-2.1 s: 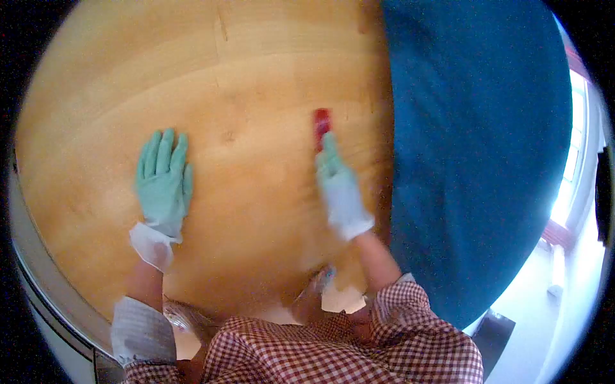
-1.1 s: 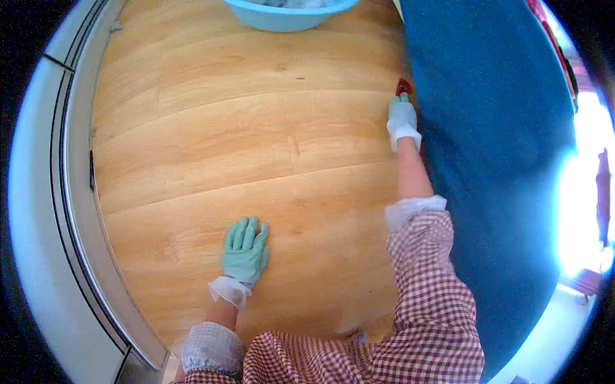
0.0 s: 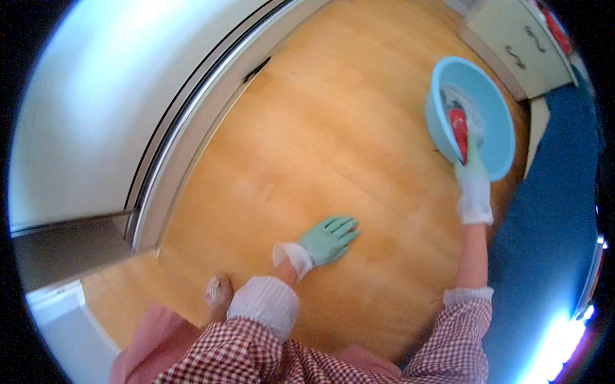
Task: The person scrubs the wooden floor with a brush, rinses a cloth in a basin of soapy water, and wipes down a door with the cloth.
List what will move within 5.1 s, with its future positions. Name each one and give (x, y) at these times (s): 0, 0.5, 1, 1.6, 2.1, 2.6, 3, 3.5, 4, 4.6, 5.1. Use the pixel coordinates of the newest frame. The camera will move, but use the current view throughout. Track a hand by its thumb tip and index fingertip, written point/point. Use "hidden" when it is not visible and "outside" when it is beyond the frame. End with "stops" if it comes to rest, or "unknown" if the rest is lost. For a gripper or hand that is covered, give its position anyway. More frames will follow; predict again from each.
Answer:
red scrub brush: (460, 132) (421, 244) (380, 318) (368, 304) (409, 272) (296, 333) (310, 336) (244, 348) (203, 326) (160, 296) (135, 308)
light blue plastic basin: (471, 118) (385, 268) (341, 372) (303, 379) (344, 354) outside stops
left hand: (345, 247)/(356, 230) (349, 237)/(354, 220) (294, 320)/(276, 304) (300, 314)/(283, 298) (213, 308)/(203, 298) (202, 310)/(191, 300) (203, 310)/(193, 299) (179, 359)/(175, 350) (167, 333)/(155, 326) (157, 323)/(145, 314) (156, 343)/(146, 340)
right hand: (462, 163)/(472, 130) (418, 272)/(434, 241) (378, 340)/(389, 311) (374, 321)/(380, 299) (409, 291)/(414, 270) (308, 347)/(299, 333) (314, 346)/(308, 333) (264, 355)/(249, 345) (220, 341)/(207, 326) (174, 315)/(166, 297) (146, 319)/(142, 307)

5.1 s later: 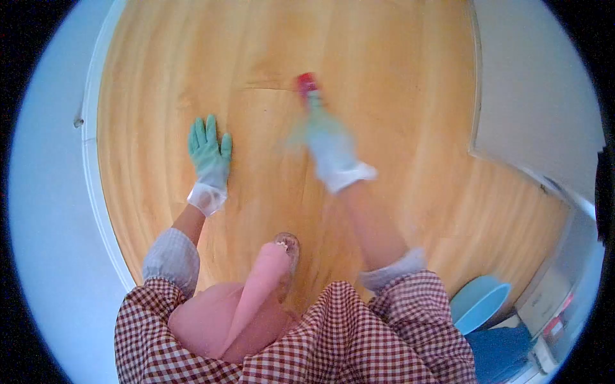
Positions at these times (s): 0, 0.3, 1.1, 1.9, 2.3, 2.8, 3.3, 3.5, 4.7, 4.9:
red scrub brush: (308, 91) (250, 98) (361, 108) (243, 191) (233, 210) (241, 200) (226, 186) (279, 203) (198, 53) (194, 83)
left hand: (227, 138)/(211, 119) (223, 139)/(208, 122) (225, 143)/(210, 125) (197, 126)/(205, 117) (173, 145)/(179, 137) (187, 214)/(184, 207) (206, 235)/(202, 227) (206, 234)/(202, 226) (207, 239)/(193, 228) (212, 244)/(195, 237)
right hand: (316, 124)/(321, 105) (265, 119)/(271, 107) (344, 132)/(353, 119) (264, 195)/(258, 178) (255, 214)/(243, 196) (263, 205)/(251, 193) (247, 201)/(232, 185) (301, 208)/(286, 195) (219, 94)/(220, 89) (211, 108)/(206, 97)

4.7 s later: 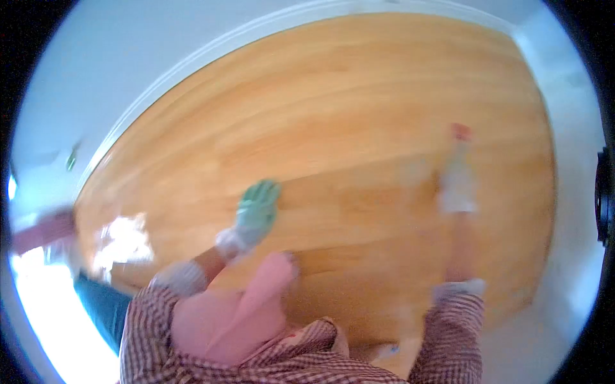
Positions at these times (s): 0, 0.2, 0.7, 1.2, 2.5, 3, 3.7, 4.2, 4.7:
red scrub brush: (461, 137) (438, 143) (483, 180) (414, 168) (454, 274) (459, 252) (396, 321) (487, 333) (379, 368)
left hand: (273, 210)/(276, 187) (266, 213)/(263, 190) (254, 210)/(242, 189) (266, 212)/(256, 191) (321, 245)/(357, 217) (345, 243)/(374, 218) (350, 261)/(386, 233) (403, 290)/(445, 264) (423, 273)/(443, 260)
right hand: (427, 169)/(429, 166) (416, 168)/(422, 157) (464, 178)/(474, 161) (404, 203)/(411, 184) (428, 287)/(434, 281) (434, 279)/(440, 270) (389, 344)/(406, 338) (468, 338)/(482, 336) (371, 375)/(386, 372)

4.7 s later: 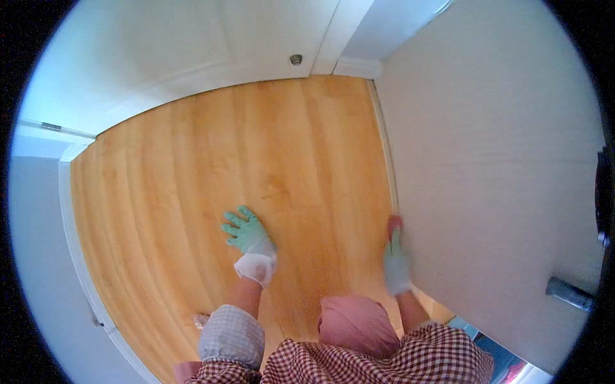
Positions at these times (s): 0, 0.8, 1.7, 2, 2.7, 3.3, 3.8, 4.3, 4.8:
red scrub brush: (395, 229) (293, 97) (365, 314) (365, 314) (351, 302) (425, 305) (506, 289) (444, 305) (427, 301)
light blue plastic basin: (461, 327) (461, 327) (461, 327) (454, 342) (433, 345) (455, 338) (452, 334) stops
left hand: (250, 230)/(239, 209) (251, 228)/(241, 209) (268, 240)/(272, 228) (320, 287)/(322, 264) (356, 308)/(360, 301) (435, 328)/(429, 327) (502, 323)/(500, 319) (457, 335)/(455, 330) (487, 284)/(491, 276)
right hand: (392, 250)/(393, 230) (293, 116)/(294, 100) (416, 334)/(427, 327) (443, 353)/(449, 353) (424, 355)/(426, 354) (443, 354)/(453, 353) (418, 359)/(418, 363) (420, 353)/(420, 355) (412, 361)/(413, 360)

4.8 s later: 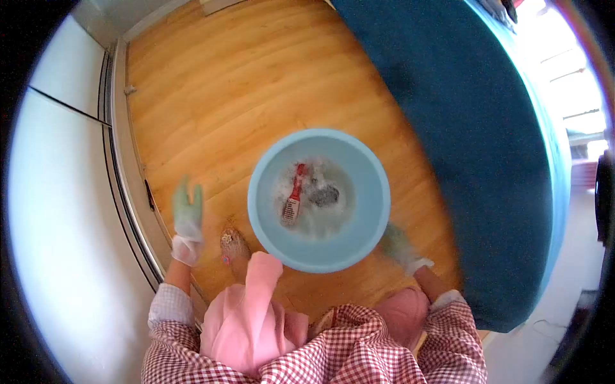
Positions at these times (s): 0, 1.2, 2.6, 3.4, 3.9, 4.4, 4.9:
light blue plastic basin: (319, 201) (319, 201) (319, 201) (327, 207) (332, 271) (328, 332) (288, 369)
black and yellow toothbrush: hidden (147, 84) hidden (281, 377) outside outside outside
small whitish cloth: (131, 90) (134, 80) hidden (288, 380) outside outside outside
left hand: (199, 188)/(189, 178) (152, 87)/(151, 79) (241, 242)/(239, 242) (279, 375)/(281, 378) outside outside outside
right hand: (380, 239)/(383, 225) (287, 127)/(295, 107) (358, 159)/(354, 144) (388, 231)/(374, 223) (383, 301)/(377, 294) (345, 334)/(341, 323) outside

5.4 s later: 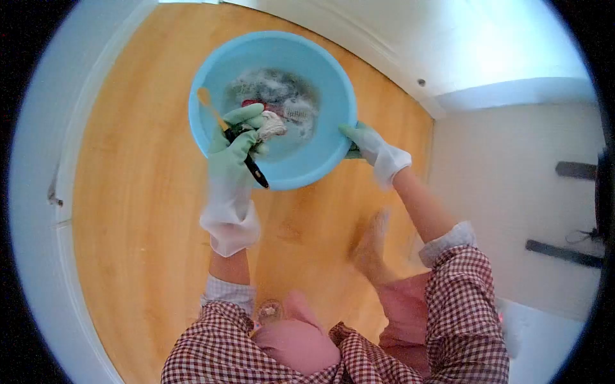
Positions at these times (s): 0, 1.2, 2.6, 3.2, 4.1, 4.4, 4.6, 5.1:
light blue plastic basin: (273, 109) (174, 161) stops
black and yellow toothbrush: (234, 138) (253, 101) (120, 149) (146, 181) stops
small whitish cloth: (269, 126) (295, 89) hidden (242, 55) (241, 45) outside (261, 57) outside
left hand: (256, 135)/(258, 109) (263, 103)/(249, 102) (132, 157)/(128, 147) (119, 184)/(108, 173) (112, 198)/(103, 187) (115, 196)/(106, 184) (113, 202)/(104, 190) (109, 185)/(102, 171)
right hand: (346, 128)/(341, 131) (295, 69)/(287, 83) unknown

